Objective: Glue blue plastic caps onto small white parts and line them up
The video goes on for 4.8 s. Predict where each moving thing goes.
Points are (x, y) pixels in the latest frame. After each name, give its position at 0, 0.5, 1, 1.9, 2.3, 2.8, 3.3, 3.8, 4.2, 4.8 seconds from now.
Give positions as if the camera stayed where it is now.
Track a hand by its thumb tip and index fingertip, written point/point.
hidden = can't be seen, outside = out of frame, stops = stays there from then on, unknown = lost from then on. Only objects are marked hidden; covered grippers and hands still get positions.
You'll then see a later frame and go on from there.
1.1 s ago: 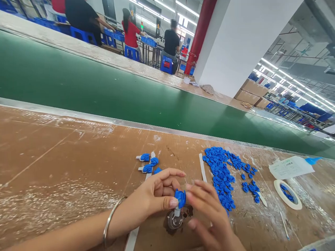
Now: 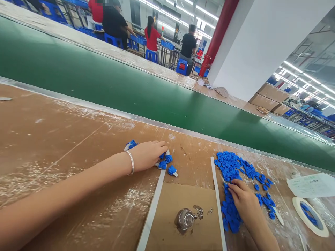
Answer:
white part with blue head: (163, 155) (167, 162) (186, 188) (190, 200) (192, 211) (191, 220) (166, 194) (148, 176) (136, 164) (136, 164)
blue plastic cap: hidden hidden (225, 186) (213, 208) (210, 208) (198, 216) hidden hidden hidden hidden
blue plastic cap: hidden hidden hidden hidden hidden hidden hidden (220, 183) (213, 193) (193, 219)
left hand: (158, 155)/(163, 156) (176, 170)/(180, 165) (192, 188)/(192, 181) (197, 206)/(197, 189) (199, 220)/(199, 196) (198, 227)/(194, 212) (145, 155)/(151, 157) (153, 161)/(159, 163) (157, 166)/(164, 166) (164, 176)/(167, 173)
right hand: (232, 186)/(226, 186) (232, 187)/(226, 187) (228, 197)/(227, 191) (221, 213)/(219, 212) (216, 216)/(218, 209) (201, 234)/(200, 217) (225, 185)/(219, 184) (223, 182)/(218, 183) (224, 187)/(215, 183) (196, 229)/(192, 211)

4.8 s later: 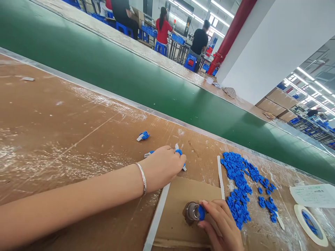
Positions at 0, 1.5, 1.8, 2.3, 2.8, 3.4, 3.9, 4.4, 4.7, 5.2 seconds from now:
white part with blue head: hidden (205, 210) (186, 183) (165, 159) (151, 142) stops
white part with blue head: (178, 151) (178, 151) (178, 151) (178, 151) (178, 151) (177, 150) (182, 157) (191, 171) (193, 179) (200, 199)
blue plastic cap: (202, 212) (209, 210) hidden hidden hidden hidden hidden hidden hidden hidden
blue plastic cap: hidden hidden hidden hidden hidden hidden hidden (220, 186) (202, 214) (217, 210)
left hand: (173, 168)/(176, 166) (210, 219)/(203, 202) (180, 187)/(185, 188) (150, 152)/(156, 155) (170, 155)/(179, 160) (176, 151)/(180, 150) (183, 159)/(187, 157) (196, 176)/(198, 172) (201, 182)/(199, 173) (206, 204)/(205, 186)
right hand: (203, 222)/(202, 204) (204, 239)/(209, 216) (229, 191)/(223, 184) (231, 177)/(228, 176) (227, 181)/(223, 182) (223, 180)/(218, 179) (223, 179)/(217, 177) (221, 191)/(220, 177) (209, 222)/(207, 205) (226, 219)/(227, 195)

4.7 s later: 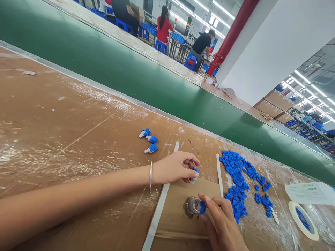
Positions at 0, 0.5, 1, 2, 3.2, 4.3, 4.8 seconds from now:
white part with blue head: (194, 174) (201, 191) (204, 203) hidden (152, 152) stops
white part with blue head: (182, 161) (182, 161) (182, 161) (182, 161) hidden (190, 162) (186, 166)
blue plastic cap: (203, 207) (216, 203) (210, 204) hidden hidden hidden hidden
blue plastic cap: hidden hidden hidden hidden hidden (225, 176) (202, 206)
left hand: (202, 176)/(199, 169) (207, 196)/(205, 181) (214, 209)/(208, 189) (164, 155)/(168, 157) (178, 168)/(187, 165) (191, 167)/(192, 164) (185, 169)/(186, 164)
right hand: (208, 215)/(207, 198) (225, 211)/(227, 190) (213, 214)/(216, 199) (229, 171)/(223, 168) (228, 176)/(223, 173) (227, 178)/(223, 171) (207, 212)/(196, 200)

